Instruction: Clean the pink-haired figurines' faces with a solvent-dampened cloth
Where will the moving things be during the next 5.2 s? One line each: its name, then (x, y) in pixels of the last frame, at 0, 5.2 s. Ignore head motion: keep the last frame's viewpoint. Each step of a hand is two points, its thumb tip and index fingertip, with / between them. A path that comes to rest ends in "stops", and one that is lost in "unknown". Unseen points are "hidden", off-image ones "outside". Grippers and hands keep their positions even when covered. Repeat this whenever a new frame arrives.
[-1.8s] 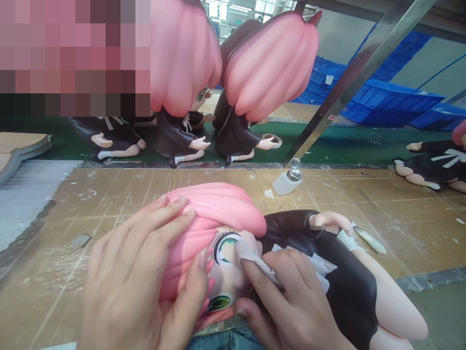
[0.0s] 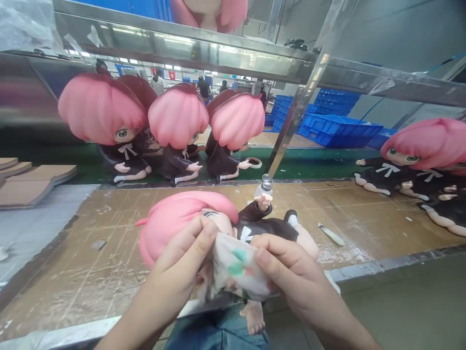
paint-stained white cloth: (237, 267) (237, 229)
right hand: (255, 249)/(252, 272) (230, 241)/(228, 232)

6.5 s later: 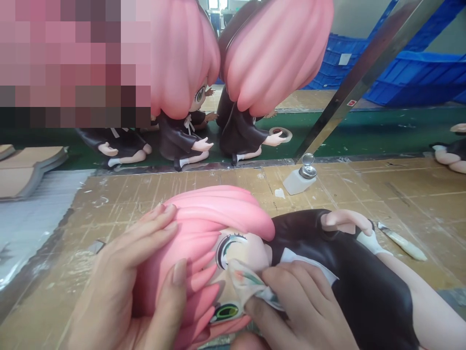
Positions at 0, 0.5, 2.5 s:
paint-stained white cloth: (250, 283) (241, 274) hidden
right hand: (242, 321)/(242, 295) (232, 321)/(240, 296) unknown

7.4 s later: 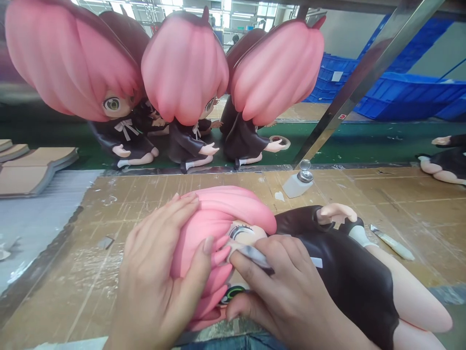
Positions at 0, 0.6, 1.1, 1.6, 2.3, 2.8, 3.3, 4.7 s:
pink-haired figurine in black dress: (271, 262) (271, 262) (271, 260) (271, 261) (272, 260) (271, 261) (286, 272) (286, 272)
paint-stained white cloth: (251, 254) (262, 257) (254, 243) (268, 250) (276, 247) (293, 263) hidden hidden
right hand: (230, 314)/(234, 258) (232, 315)/(238, 250) (236, 303)/(242, 243) (240, 287)/(246, 242) (247, 285)/(251, 243) (300, 310)/(282, 250) unknown

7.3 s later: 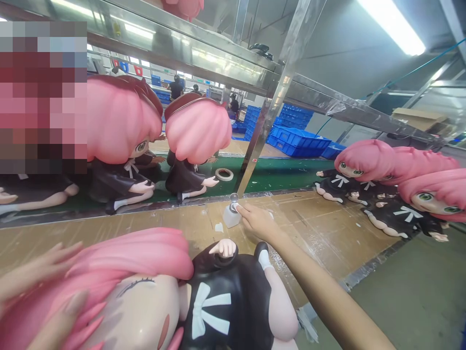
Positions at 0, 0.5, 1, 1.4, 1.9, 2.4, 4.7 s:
pink-haired figurine in black dress: hidden (178, 334) outside outside outside outside hidden
paint-stained white cloth: (236, 206) (245, 211) outside outside outside outside (158, 330)
right hand: (239, 221)/(238, 210) (243, 215)/(242, 206) outside outside outside outside outside/(141, 330)

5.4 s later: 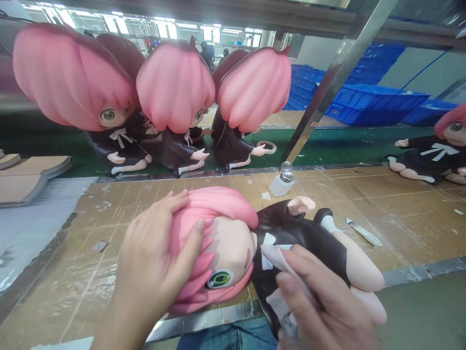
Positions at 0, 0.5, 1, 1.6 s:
pink-haired figurine in black dress: (253, 253) (269, 268) stops
paint-stained white cloth: (280, 277) hidden hidden outside
left hand: (199, 224)/(191, 200) outside (302, 327)/(271, 334) (277, 295)/(256, 327)

